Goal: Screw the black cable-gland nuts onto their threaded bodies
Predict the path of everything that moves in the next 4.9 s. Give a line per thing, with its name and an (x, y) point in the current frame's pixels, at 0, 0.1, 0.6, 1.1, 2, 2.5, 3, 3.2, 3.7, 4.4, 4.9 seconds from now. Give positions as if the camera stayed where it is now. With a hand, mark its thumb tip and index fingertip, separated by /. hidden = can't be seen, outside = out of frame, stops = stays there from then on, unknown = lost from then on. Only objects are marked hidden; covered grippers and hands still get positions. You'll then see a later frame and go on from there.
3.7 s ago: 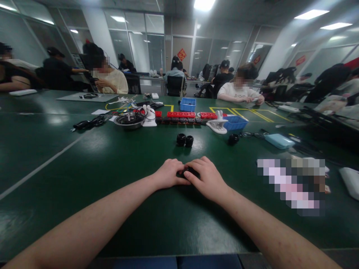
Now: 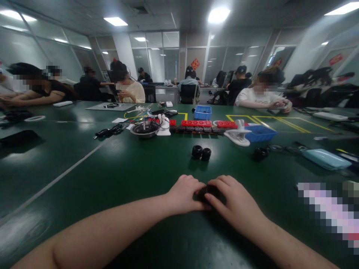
black cable-gland ring nut: (212, 194) (212, 193) (210, 194) (209, 191) (211, 192) (213, 193) (228, 178) (236, 173) (228, 194) (227, 197) (227, 197)
black threaded cable-gland body: (201, 195) (201, 196) (201, 195) (200, 196) (204, 197) (205, 197) (209, 197) (208, 197) (208, 197) (208, 198) (205, 197)
left hand: (211, 210)/(200, 197) (211, 209)/(200, 197) (210, 210)/(200, 198) (207, 206)/(200, 199) (211, 211)/(201, 197) (211, 209)/(200, 198) (210, 210)/(206, 194) (208, 209)/(205, 196) (208, 209)/(205, 196) (211, 209)/(206, 194) (211, 211)/(206, 189)
right hand: (209, 194)/(208, 189) (209, 194)/(208, 189) (212, 197)/(205, 190) (207, 214)/(202, 214) (208, 199)/(208, 182) (210, 202)/(206, 187) (225, 182)/(227, 172) (230, 177)/(239, 180) (223, 197)/(229, 203) (219, 186)/(225, 190) (208, 198)/(203, 189)

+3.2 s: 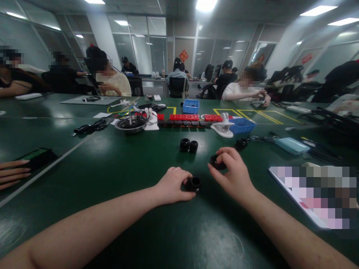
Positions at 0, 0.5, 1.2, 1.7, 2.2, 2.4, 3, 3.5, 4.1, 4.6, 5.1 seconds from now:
black cable-gland ring nut: (218, 161) (212, 180) (211, 184) (211, 184) (211, 184) (211, 184) (211, 184) (211, 184) (211, 184) (211, 184) (209, 182)
black threaded cable-gland body: (192, 184) (192, 183) (194, 183) (193, 182) (201, 169) (208, 164) (225, 152) (251, 151) (251, 144) stops
left hand: (194, 195)/(191, 184) (193, 195)/(191, 184) (196, 195)/(192, 183) (197, 196)/(192, 178) (199, 197)/(194, 169) (199, 196)/(194, 170) unknown
right hand: (212, 165)/(219, 167) (207, 184)/(212, 189) (203, 174)/(209, 177) (194, 186)/(190, 178) (197, 171)/(198, 164) (205, 162)/(207, 157) (218, 152)/(224, 151) (245, 149)/(259, 148) (251, 145)/(255, 146) (246, 152)/(254, 147) (204, 180)/(203, 178)

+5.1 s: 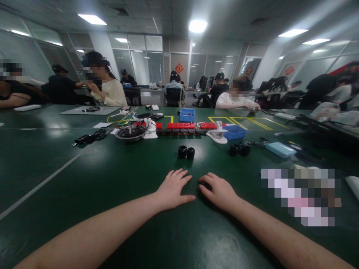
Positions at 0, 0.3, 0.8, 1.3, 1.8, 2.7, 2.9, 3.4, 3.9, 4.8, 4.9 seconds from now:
black cable-gland ring nut: (206, 186) (216, 171) (234, 151) (255, 149) (244, 148) (248, 148) (252, 150) (252, 150) (253, 149) (246, 148) (246, 148)
black cable gland with nut: (182, 152) (182, 152) (182, 152) (182, 152) (182, 152) (182, 152) (182, 152) (183, 152) (183, 151) (162, 166) (169, 175)
right hand: (201, 184)/(200, 182) (210, 169)/(210, 171) (231, 151)/(232, 146) (250, 147)/(255, 147) (243, 147)/(245, 141) (247, 146)/(250, 144) (253, 146)/(257, 146) unknown

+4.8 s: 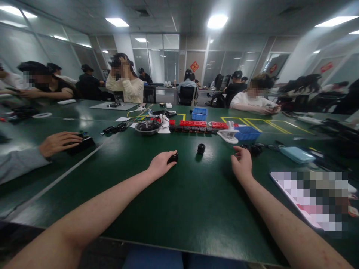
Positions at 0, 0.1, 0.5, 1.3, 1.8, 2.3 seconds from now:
black cable gland with nut: (173, 158) (180, 166) (219, 199) (209, 198) (207, 193) (207, 193)
left hand: (175, 163)/(176, 152) (180, 172)/(182, 159) (217, 209)/(222, 191) (216, 213)/(211, 194) (212, 207)/(207, 191) (215, 212)/(211, 185)
right hand: (234, 156)/(234, 149) (232, 157)/(231, 149) (220, 166)/(215, 162) (213, 187)/(207, 177) (206, 191)/(206, 188) (207, 189)/(204, 182)

